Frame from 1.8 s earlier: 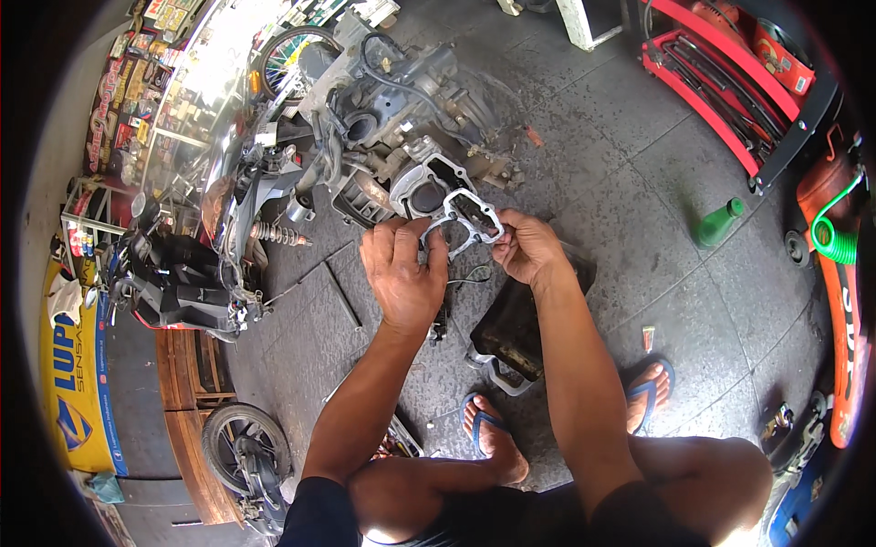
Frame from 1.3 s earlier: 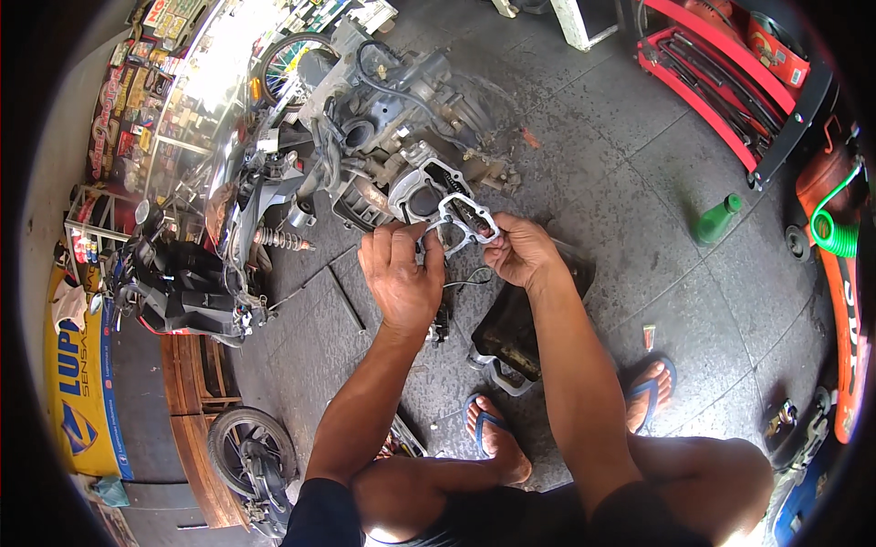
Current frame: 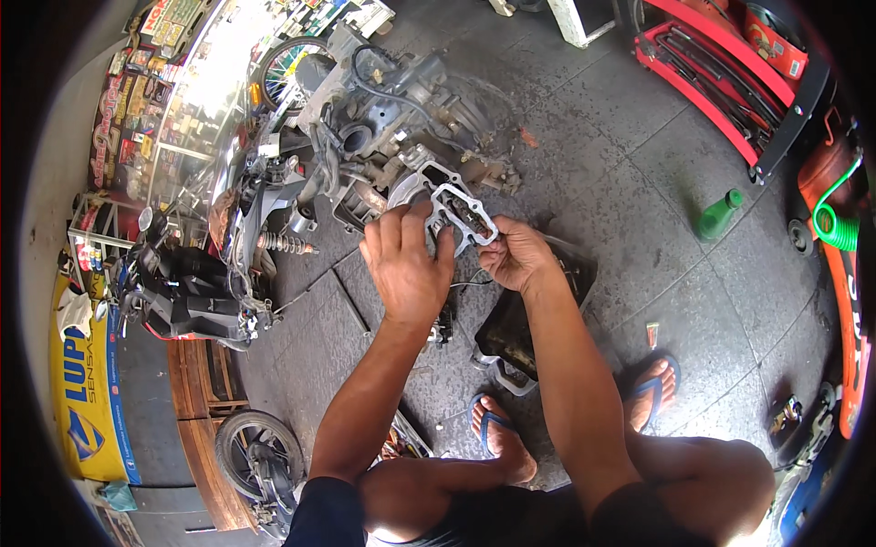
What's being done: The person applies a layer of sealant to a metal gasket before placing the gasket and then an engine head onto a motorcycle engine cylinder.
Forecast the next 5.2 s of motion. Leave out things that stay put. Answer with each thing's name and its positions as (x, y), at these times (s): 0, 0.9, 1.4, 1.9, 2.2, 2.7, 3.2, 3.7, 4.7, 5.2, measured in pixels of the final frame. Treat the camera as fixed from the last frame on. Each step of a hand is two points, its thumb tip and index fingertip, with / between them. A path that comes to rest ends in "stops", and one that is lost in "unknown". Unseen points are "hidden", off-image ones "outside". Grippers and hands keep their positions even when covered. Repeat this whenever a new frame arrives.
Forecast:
silver metal head gasket: (457, 223) (453, 232) (459, 229) (472, 226) (499, 216) (520, 201) (513, 213) (524, 208) (462, 218) (456, 205)
dark timing chain with sprocket: (468, 215) (468, 215) (468, 215) (468, 215) (468, 215) (468, 216) (468, 216) (446, 218) (440, 212) (438, 212)
left hand: (445, 233)/(425, 205) (449, 271)/(403, 234) (451, 281)/(407, 253) (462, 276)/(464, 254) (481, 268)/(475, 249) (485, 256)/(472, 227) (510, 238)/(514, 217) (516, 224)/(520, 208) (473, 262)/(419, 231) (452, 250)/(416, 205)
right hand: (485, 218)/(488, 224) (485, 220)/(488, 225) (492, 218)/(491, 222) (504, 212)/(501, 219) (519, 212)/(510, 211) (538, 211)/(523, 206) (516, 215)/(497, 216) (517, 221)/(528, 213) (507, 230)/(511, 226) (504, 234)/(506, 228)

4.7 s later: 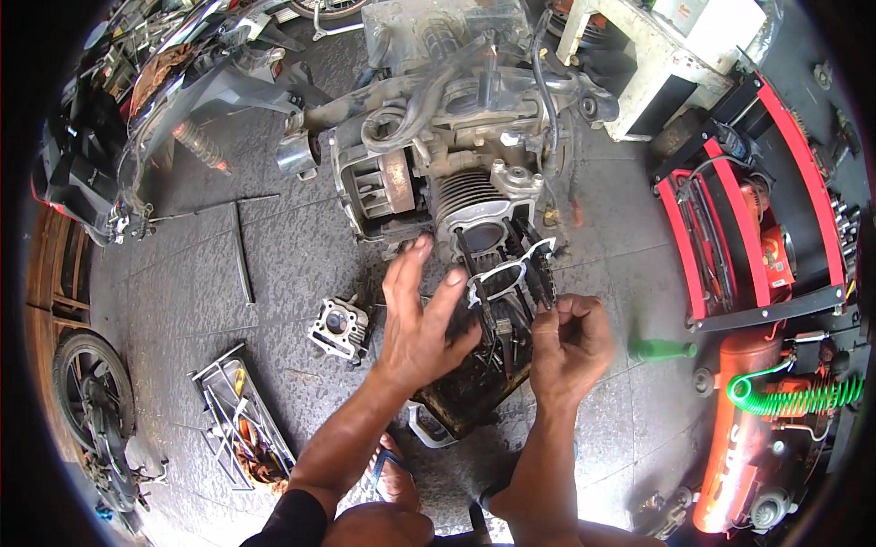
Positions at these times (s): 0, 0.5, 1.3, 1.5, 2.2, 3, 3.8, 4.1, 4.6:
silver metal head gasket: (509, 273) (498, 249) (488, 234) stops
left hand: (475, 316)/(464, 268) (446, 286)/(462, 226) (458, 265)/(462, 219) (462, 266)/(466, 218) (443, 271)/(444, 214) (443, 279)/(431, 227) (473, 259)/(466, 215) (450, 286)/(422, 231) (368, 358)/(344, 324)
right hand: (545, 309)/(556, 311) (541, 312)/(552, 311) (533, 312)/(545, 316) (538, 312)/(549, 316) (534, 313)/(542, 315) (535, 312)/(543, 312) (527, 318)/(539, 316) (525, 318)/(535, 318) (540, 311)/(548, 307)

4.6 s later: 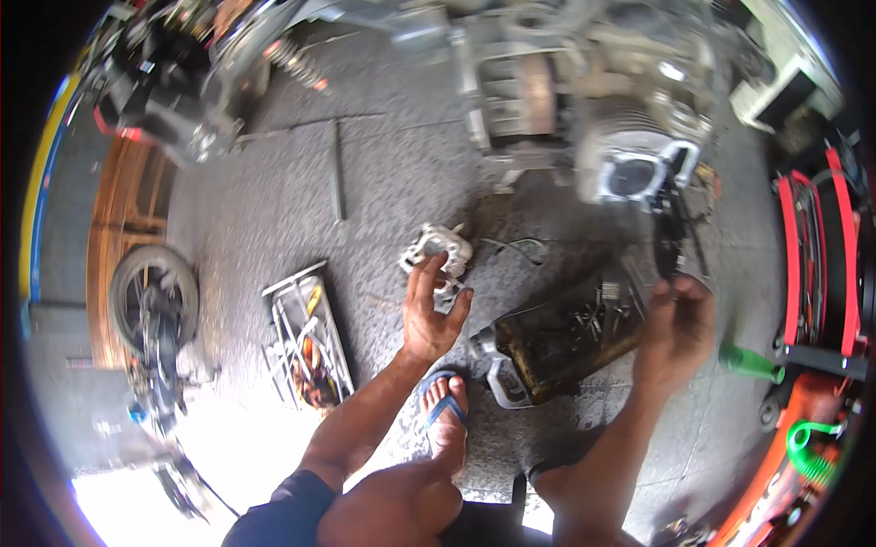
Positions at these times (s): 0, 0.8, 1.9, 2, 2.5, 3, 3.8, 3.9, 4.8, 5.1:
metal engine cylinder head: (437, 256) (450, 252) (450, 235) (438, 236) (452, 349) (620, 518) (691, 431) (694, 421) (688, 390) (685, 375)
dark timing chain with sprocket: (668, 246) (663, 239) (663, 239) (663, 239) (663, 239) (663, 239) (658, 239) (658, 235) (673, 228) (672, 225)
left hand: (461, 296)/(442, 255) (483, 255)/(421, 216) (483, 257)/(425, 204) (462, 247)/(398, 207) (385, 420)/(396, 199) (550, 537)/(681, 406) (647, 256)/(658, 250) (655, 259)/(670, 249) (677, 256)/(700, 260) (678, 256)/(695, 266)
right hand: (666, 282)/(675, 281) (577, 334)/(576, 335) (558, 320)/(556, 323) (559, 323)/(558, 327) (584, 439)/(586, 313) (675, 546)/(644, 462) (733, 508)/(731, 422) (737, 504)/(734, 416) (746, 465)/(730, 389) (750, 441)/(731, 374)

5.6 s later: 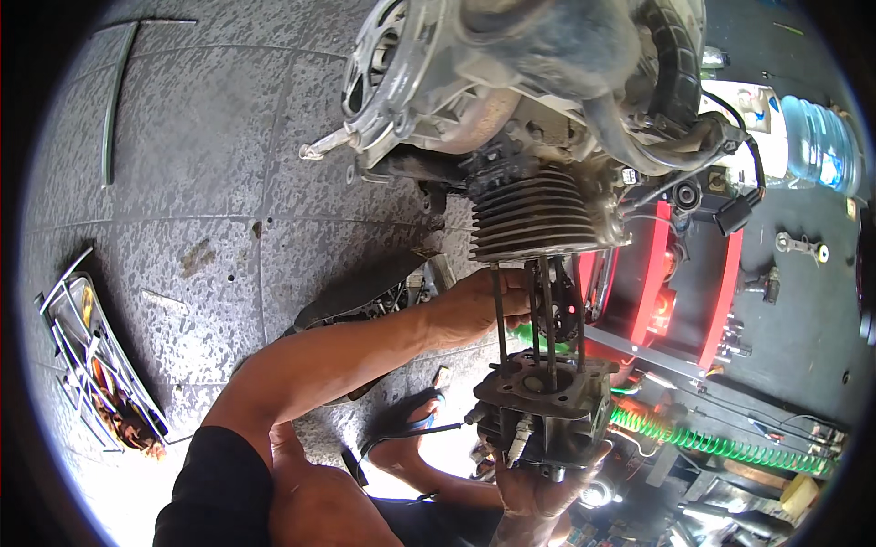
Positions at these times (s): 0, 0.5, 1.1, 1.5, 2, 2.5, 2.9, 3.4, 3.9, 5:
right hand: (607, 447)/(567, 392) (617, 443)/(577, 392) (609, 448)/(581, 390) (609, 451)/(583, 392) (615, 451)/(589, 392) (625, 447)/(597, 397) (623, 443)/(595, 390) (618, 447)/(583, 383) (613, 452)/(583, 392) (625, 437)/(585, 379)

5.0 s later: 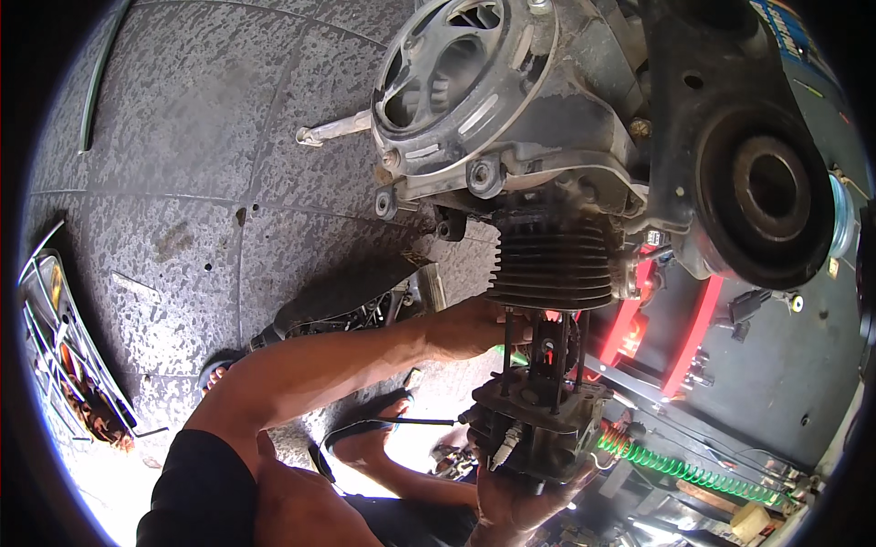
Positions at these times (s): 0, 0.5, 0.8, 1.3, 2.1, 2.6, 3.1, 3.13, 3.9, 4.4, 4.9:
metal engine cylinder head: (535, 427) (535, 424) (533, 426) (533, 426) (533, 426) (535, 422) (535, 425) (535, 424) (533, 421) (534, 402) (533, 400)
right hand: (599, 465)/(565, 407) (607, 450)/(618, 407) (589, 361)/(603, 351) (567, 339)/(598, 354) (593, 361)/(588, 364) (504, 471)/(618, 421) (505, 469)/(626, 430) (506, 470)/(626, 429) (504, 468)/(623, 426) (510, 457)/(625, 409) (510, 456)/(625, 407)

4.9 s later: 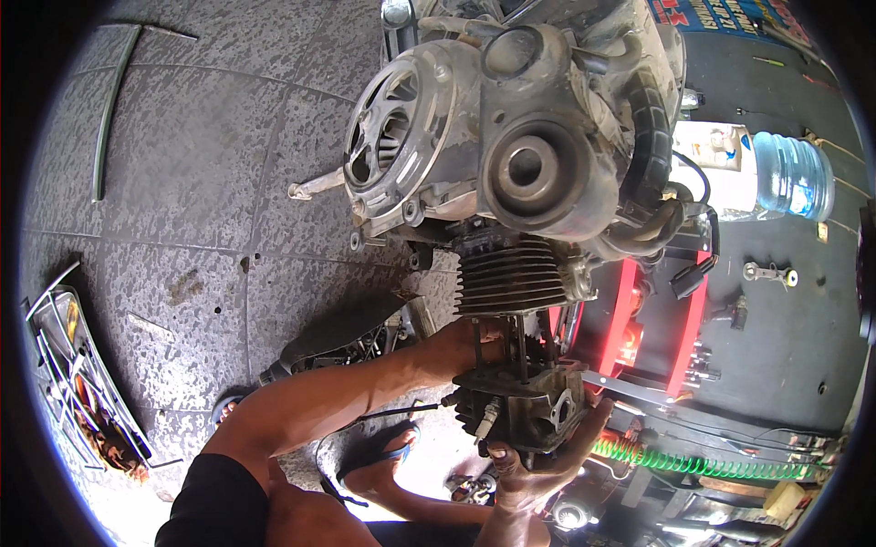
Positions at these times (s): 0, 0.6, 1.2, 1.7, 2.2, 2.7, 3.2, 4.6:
dark timing chain with sprocket: (531, 350) (533, 352) (532, 353) (528, 352) (529, 352) (526, 351) (532, 351) (511, 323)
left hand: (517, 352)/(533, 347) (510, 359)/(528, 354) (513, 358)/(533, 351) (505, 357)/(517, 348) (513, 357)/(525, 346) (506, 353)/(520, 348) (513, 354)/(527, 345) (487, 333)/(500, 319)
right hand: (495, 453)/(611, 404) (627, 410)/(590, 363) (608, 386)/(565, 358) (612, 401)/(600, 389) (499, 451)/(612, 395) (569, 445)/(593, 372) (570, 416)/(593, 349) (545, 332)/(507, 325)

